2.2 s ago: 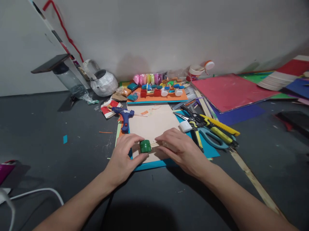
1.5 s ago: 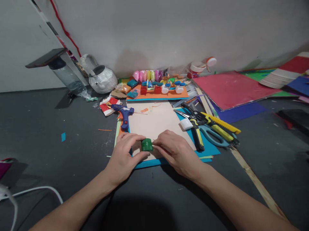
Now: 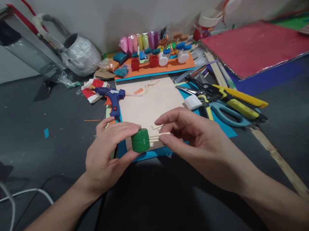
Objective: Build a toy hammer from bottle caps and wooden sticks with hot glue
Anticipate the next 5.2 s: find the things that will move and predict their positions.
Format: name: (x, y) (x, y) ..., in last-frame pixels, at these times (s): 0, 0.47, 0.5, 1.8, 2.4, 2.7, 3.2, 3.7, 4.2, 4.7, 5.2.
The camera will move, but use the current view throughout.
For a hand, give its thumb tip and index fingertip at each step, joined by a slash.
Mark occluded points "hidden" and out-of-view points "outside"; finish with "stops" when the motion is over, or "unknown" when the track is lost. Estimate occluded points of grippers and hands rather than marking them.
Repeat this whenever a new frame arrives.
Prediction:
green bottle cap hammer head with wooden sticks: (142, 140) (143, 141) (143, 141) (139, 133) stops
left hand: (140, 143)/(140, 132) (140, 144)/(141, 133) (140, 144)/(141, 133) (140, 138)/(138, 126) (139, 139)/(138, 126) (134, 134)/(129, 120) (124, 129)/(125, 121) (124, 129)/(126, 122) (124, 130)/(128, 124) (125, 130)/(128, 124) (140, 139)/(134, 120)
right hand: (163, 133)/(157, 126) (162, 135)/(156, 126) (162, 135)/(156, 126) (166, 117)/(176, 121) (181, 103)/(190, 112) (180, 103)/(185, 115) (183, 99)/(191, 122) (192, 99)/(192, 102) (208, 89)/(202, 95) (214, 78)/(210, 107) (171, 117)/(169, 120)

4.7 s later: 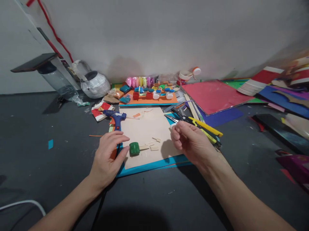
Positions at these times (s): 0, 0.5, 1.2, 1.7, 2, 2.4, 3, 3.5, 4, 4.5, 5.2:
green bottle cap hammer head with wooden sticks: (135, 149) (135, 149) (135, 149) (135, 149) (135, 149) (134, 148) (133, 147) (134, 148) (139, 156) (140, 161) (141, 162)
white bottle cap hammer head: (173, 126) (173, 126) (173, 126) (169, 129) (167, 133) stops
left hand: (126, 145)/(129, 141) (135, 153)/(133, 138) (127, 145)/(129, 138) (131, 148)/(131, 137) (135, 153)/(136, 142) (132, 152)/(133, 143) (133, 152)/(133, 142) (134, 155)/(133, 140) (139, 168)/(137, 149) (139, 167)/(140, 150) (141, 169)/(141, 152)
right hand: (178, 121)/(179, 134) (158, 138)/(158, 140) (175, 130)/(173, 125) (168, 132)/(167, 127) (165, 135)/(166, 131) (154, 145)/(152, 136) (150, 148)/(148, 139) (162, 133)/(161, 128) (140, 169)/(141, 150) (144, 167)/(139, 150) (145, 167)/(138, 150)

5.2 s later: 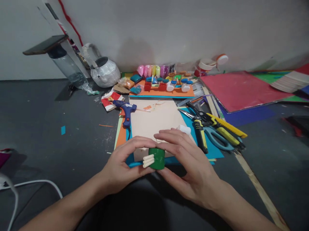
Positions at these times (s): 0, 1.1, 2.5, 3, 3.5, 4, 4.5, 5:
green bottle cap hammer head with wooden sticks: (155, 158) (149, 156) (144, 147) (142, 147) (141, 146) (143, 149) (144, 150) (143, 151)
white bottle cap hammer head: (184, 130) (184, 130) (184, 130) (183, 133) (168, 144) (166, 152) stops
left hand: (154, 166)/(156, 148) (150, 157)/(152, 144) (147, 151)/(146, 141) (145, 149)/(147, 142) (143, 149)/(145, 141) (146, 151)/(147, 144) (145, 152)/(148, 147) (145, 154)/(148, 147)
right hand: (160, 164)/(154, 146) (159, 157)/(158, 160) (175, 135)/(173, 132) (182, 133)/(179, 127) (168, 147)/(162, 136) (174, 157)/(166, 151) (172, 154)/(169, 150) (171, 155)/(168, 152)

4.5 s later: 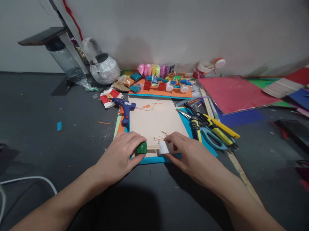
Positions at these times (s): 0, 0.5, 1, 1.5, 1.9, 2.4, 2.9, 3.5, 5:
green bottle cap hammer head with wooden sticks: (142, 148) (141, 149) (140, 148) (140, 148) (140, 148) (139, 143) (133, 130) (134, 137) (114, 139)
white bottle cap hammer head: (165, 148) (164, 149) (163, 148) (163, 148) (163, 148) (164, 148) (162, 149) (161, 149) (85, 107)
left hand: (144, 150)/(147, 144) (143, 151)/(146, 145) (142, 152)/(145, 143) (141, 152)/(145, 141) (141, 152)/(145, 141) (139, 147)/(142, 140) (136, 137)/(134, 122) (133, 142)/(133, 133) (103, 116)/(94, 101)
right hand: (169, 152)/(166, 148) (168, 153)/(166, 150) (167, 152)/(165, 150) (166, 152)/(163, 149) (166, 153)/(163, 149) (167, 152)/(163, 148) (163, 140)/(162, 137) (160, 149)/(158, 142) (124, 108)/(131, 112)

